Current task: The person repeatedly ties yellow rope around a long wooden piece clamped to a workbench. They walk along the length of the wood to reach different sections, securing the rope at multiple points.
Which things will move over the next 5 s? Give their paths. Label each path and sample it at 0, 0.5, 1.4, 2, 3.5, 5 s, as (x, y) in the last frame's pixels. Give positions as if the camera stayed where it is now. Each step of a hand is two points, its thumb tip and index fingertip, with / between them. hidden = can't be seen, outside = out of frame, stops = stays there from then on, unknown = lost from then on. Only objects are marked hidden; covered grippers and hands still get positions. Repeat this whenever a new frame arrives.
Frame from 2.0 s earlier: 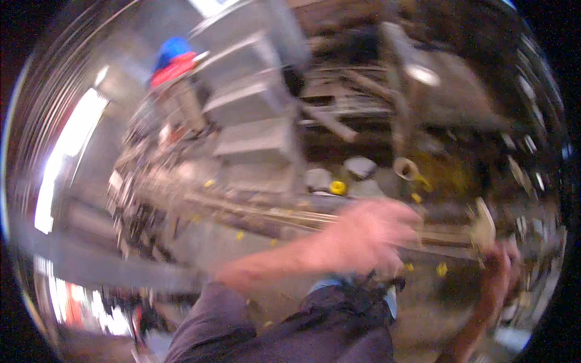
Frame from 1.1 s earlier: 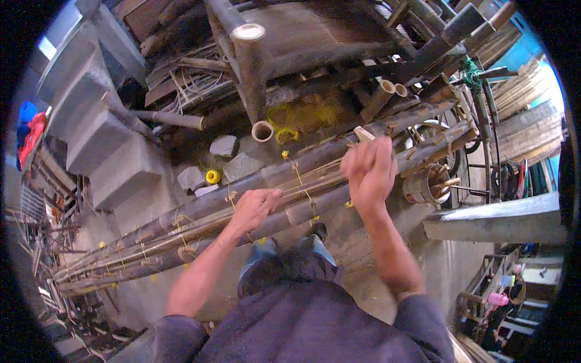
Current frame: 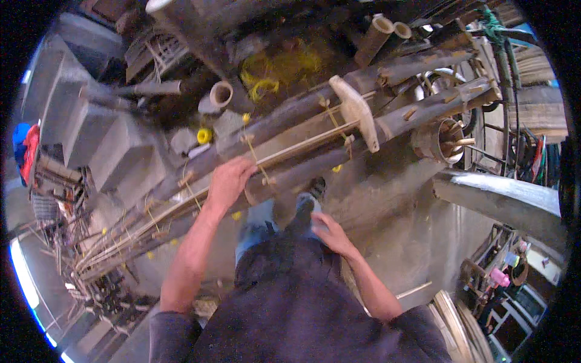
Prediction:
long thin bamboo strip: (202, 192) (213, 194) (225, 192) stops
yellow rope with bundled ends: (257, 162) (234, 181) (265, 160) stops
left hand: (255, 174)/(252, 169) (265, 160)/(260, 154) (260, 104)/(250, 111) (224, 95)/(223, 85) (270, 78)/(267, 88) (191, 131)/(193, 144)
right hand: (314, 231)/(315, 217) (211, 172)/(197, 169) (292, 219)/(285, 210) (359, 202)/(360, 186) (342, 287)/(319, 280) (217, 256)/(214, 250)

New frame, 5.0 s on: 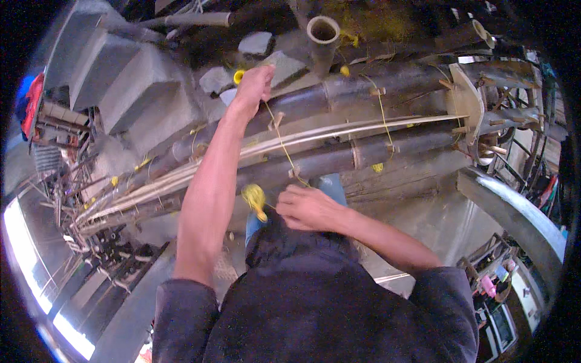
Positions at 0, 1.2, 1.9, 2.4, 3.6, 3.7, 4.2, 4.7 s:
long thin bamboo strip: (254, 148) (216, 161) (193, 169) (193, 169) (193, 169) (193, 169) (193, 169) (175, 165)
yellow rope with bundled ends: (193, 154) (171, 178) (226, 169) (199, 174) stops
yellow rope with bundled ends: (150, 181) (150, 181) (150, 181) (150, 181) (152, 198) (160, 190) (194, 178) (194, 178)
yellow rope with bundled ends: hidden (132, 202) (132, 202) (132, 202) (132, 202) (132, 202) (132, 202) (140, 184)
left hand: (274, 63)/(272, 80) (219, 170)/(218, 164) (195, 124)/(205, 134) (146, 105)/(153, 96) (146, 153)/(158, 159) (160, 127)/(164, 137) (127, 176)/(130, 167) (150, 196)/(152, 193)
right hand: (288, 220)/(284, 212) (132, 176)/(144, 164) (228, 222)/(233, 220) (245, 197)/(234, 186) (185, 233)/(190, 230) (205, 232)/(208, 226) (162, 223)/(165, 218) (110, 172)/(120, 155)

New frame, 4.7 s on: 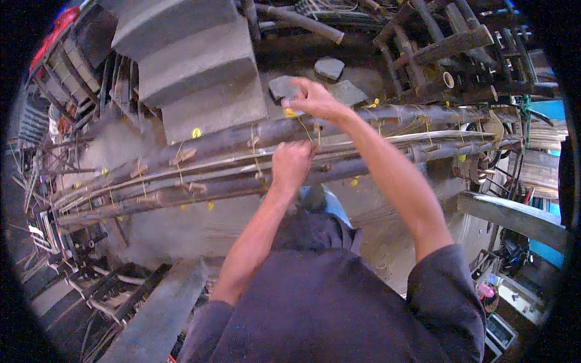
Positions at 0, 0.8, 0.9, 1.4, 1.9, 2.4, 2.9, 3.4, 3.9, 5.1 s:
long thin bamboo strip: (254, 156) (255, 167) (255, 167) (255, 167) (225, 164) (272, 150) (272, 150) (160, 180) (199, 170) (135, 189)
yellow rope with bundled ends: (310, 134) (378, 135) (378, 135) (378, 135) (378, 135) (378, 135) (378, 135) hidden hidden hidden
yellow rope with bundled ends: (255, 154) (317, 152) (319, 151) (322, 145) (322, 145) (322, 145) (322, 145) (322, 145) (322, 145) hidden
yellow rope with bundled ends: (179, 171) (179, 171) (179, 171) (179, 171) (237, 152) (257, 165) (253, 157) stops
yellow rope with bundled ends: (143, 181) (143, 181) (143, 181) (143, 181) (143, 181) (143, 181) (143, 181) (194, 167) (206, 181) hidden
yellow rope with bundled ends: hidden hidden hidden (144, 190) (144, 190) (144, 190) (144, 190) (144, 190) (144, 190) (108, 223)
left hand: (317, 155)/(311, 154) (315, 139)/(313, 148) (321, 105)/(317, 121) (232, 102)/(242, 111) (260, 162)/(255, 160) (252, 145)/(257, 153) (201, 105)/(201, 103) (185, 178)/(186, 172) (184, 175)/(184, 171) (157, 190)/(159, 186)
right hand: (285, 95)/(290, 87) (284, 218)/(276, 199) (285, 218)/(278, 204) (277, 220)/(273, 206) (201, 91)/(213, 89) (238, 229)/(239, 225) (319, 207)/(320, 203) (151, 191)/(157, 186) (169, 207)/(172, 201) (105, 206)/(112, 203)

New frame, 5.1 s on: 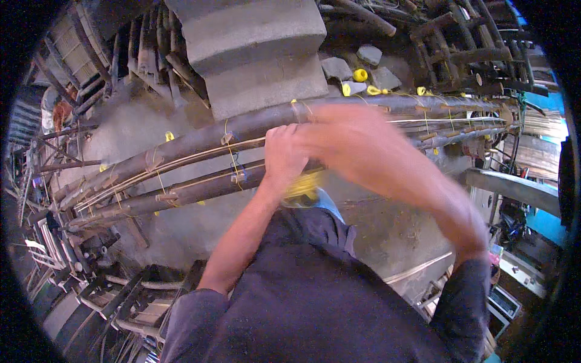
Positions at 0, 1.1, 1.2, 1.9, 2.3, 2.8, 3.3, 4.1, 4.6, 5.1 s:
long thin bamboo strip: (254, 142) (299, 134) (299, 134) (329, 124) (292, 137) (292, 137) (282, 131) (280, 139) (280, 139) (280, 135)
yellow rope with bundled ends: (304, 177) (322, 137) (322, 137) (322, 137) (322, 137) (322, 137) (322, 137) (322, 137) hidden hidden
yellow rope with bundled ends: (233, 159) (233, 159) (233, 159) (252, 128) (239, 167) (232, 154) stops
yellow rope with bundled ends: (161, 181) (161, 181) (161, 181) (161, 181) (161, 181) (161, 181) (147, 178) (174, 174) (142, 166) (146, 183)
yellow rope with bundled ends: hidden hidden hidden (119, 194) (119, 194) (119, 194) (119, 194) (119, 194) (119, 194) (114, 216)
left hand: (307, 142)/(305, 138) (255, 56)/(253, 61) (243, 59)/(242, 63) (242, 142)/(241, 139) (233, 131)/(231, 138) (155, 99)/(158, 96) (167, 168)/(166, 167) (169, 115)/(175, 123) (74, 181)/(81, 176) (128, 194)/(129, 182)
right hand: (305, 147)/(313, 143) (328, 210)/(326, 206) (304, 221)/(301, 219) (220, 80)/(230, 83) (220, 222)/(223, 220) (199, 233)/(195, 215) (124, 166)/(136, 155) (168, 226)/(166, 221) (145, 186)/(153, 184) (105, 225)/(108, 223)

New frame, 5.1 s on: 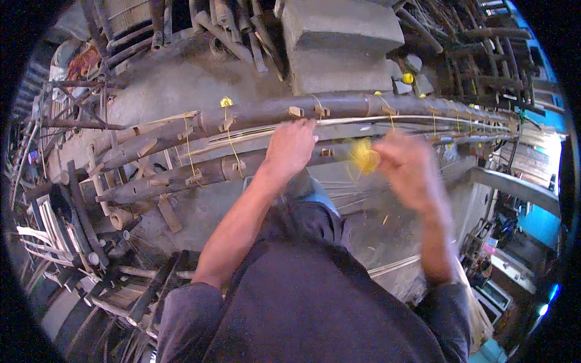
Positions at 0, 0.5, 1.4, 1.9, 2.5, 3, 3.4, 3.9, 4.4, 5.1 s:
long thin bamboo strip: (381, 119) (389, 116) (394, 120) (394, 120) (394, 120) (384, 118) (375, 118) (375, 118) (375, 118) (365, 117)
yellow rope with bundled ends: (350, 154) (305, 113) (327, 106) (341, 150) (328, 131) stops
yellow rope with bundled ends: (231, 145) (231, 145) (231, 145) (231, 145) (231, 145) (231, 117) (241, 152) (239, 110) (240, 146) (240, 146)
yellow rope with bundled ends: (189, 150) (189, 150) (189, 150) (189, 150) (189, 150) (189, 150) (189, 150) (189, 150) (189, 150) (218, 127)
left hand: (315, 137)/(313, 123) (312, 127)/(307, 124) (271, 54)/(271, 48) (259, 110)/(259, 100) (216, 83)/(217, 77) (249, 137)/(241, 141) (235, 137)/(234, 139) (247, 59)/(242, 61) (185, 154)/(188, 150) (205, 147)/(204, 148)
right hand: (355, 163)/(353, 161) (312, 88)/(312, 102) (331, 137)/(338, 131) (432, 243)/(431, 236) (243, 199)/(242, 193) (215, 68)/(228, 71) (223, 209)/(231, 209) (216, 163)/(210, 155) (228, 222)/(230, 213) (193, 97)/(210, 102)

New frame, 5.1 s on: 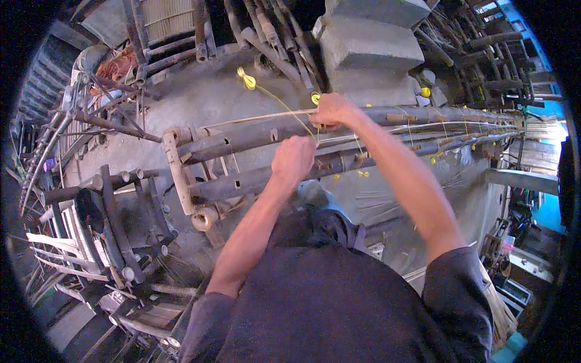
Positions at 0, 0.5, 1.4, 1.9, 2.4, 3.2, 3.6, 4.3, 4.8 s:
long thin bamboo strip: hidden hidden hidden (402, 199) (413, 198) (487, 176) (486, 148) (479, 124) (499, 132)
yellow rope with bundled ends: (310, 132) (307, 162) hidden hidden hidden hidden hidden hidden hidden
left hand: (315, 146)/(308, 149) (319, 140)/(315, 146) (328, 61)/(320, 53) (424, 170)/(427, 164) (415, 173)/(416, 168) (423, 192)/(418, 186) (397, 170)/(393, 170) (342, 127)/(332, 120) (476, 130)/(471, 127)
right hand: (306, 100)/(318, 107) (293, 207)/(297, 208) (414, 210)/(416, 205) (380, 206)/(377, 208) (388, 205)/(386, 206) (478, 173)/(476, 172) (461, 148)/(460, 149) (407, 210)/(405, 209) (464, 179)/(463, 178)

